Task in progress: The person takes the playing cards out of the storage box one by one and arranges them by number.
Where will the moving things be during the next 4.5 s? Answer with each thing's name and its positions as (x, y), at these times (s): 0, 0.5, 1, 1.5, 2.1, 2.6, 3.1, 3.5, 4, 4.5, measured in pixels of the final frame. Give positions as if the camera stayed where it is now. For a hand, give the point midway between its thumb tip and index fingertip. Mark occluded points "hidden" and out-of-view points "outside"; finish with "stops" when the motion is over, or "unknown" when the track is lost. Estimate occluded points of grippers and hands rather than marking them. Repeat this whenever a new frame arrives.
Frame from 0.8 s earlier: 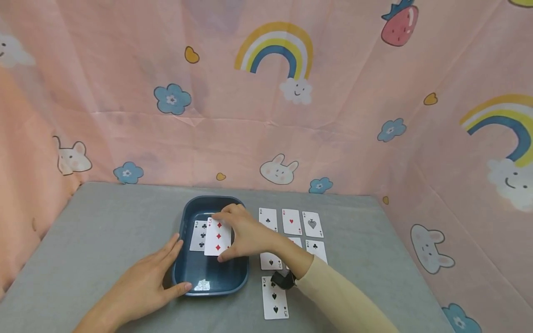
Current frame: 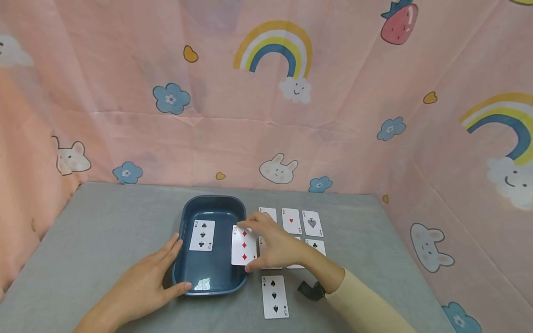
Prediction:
three of diamonds playing card: (244, 246) (261, 256) (276, 273) (300, 287) (306, 292) (301, 294) stops
right hand: (249, 245) (268, 255) (282, 273) (303, 287) (308, 291) (300, 263) (280, 245) (262, 232) (240, 222) (220, 215)

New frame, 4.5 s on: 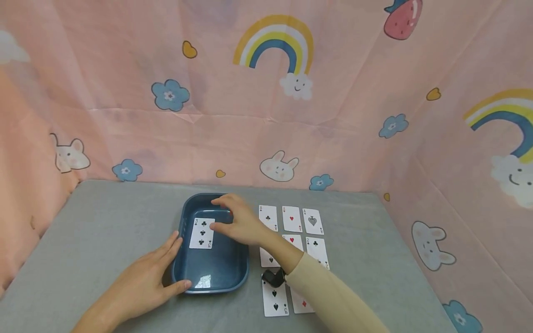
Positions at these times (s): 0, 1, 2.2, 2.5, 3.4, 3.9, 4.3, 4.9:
three of clubs playing card: (202, 233) (201, 233) (201, 232) (203, 233) (231, 228) (253, 234) (281, 246) (317, 268)
right hand: (220, 213) (207, 228) (210, 232) (209, 232) (237, 228) (259, 233) (285, 244) (321, 267)

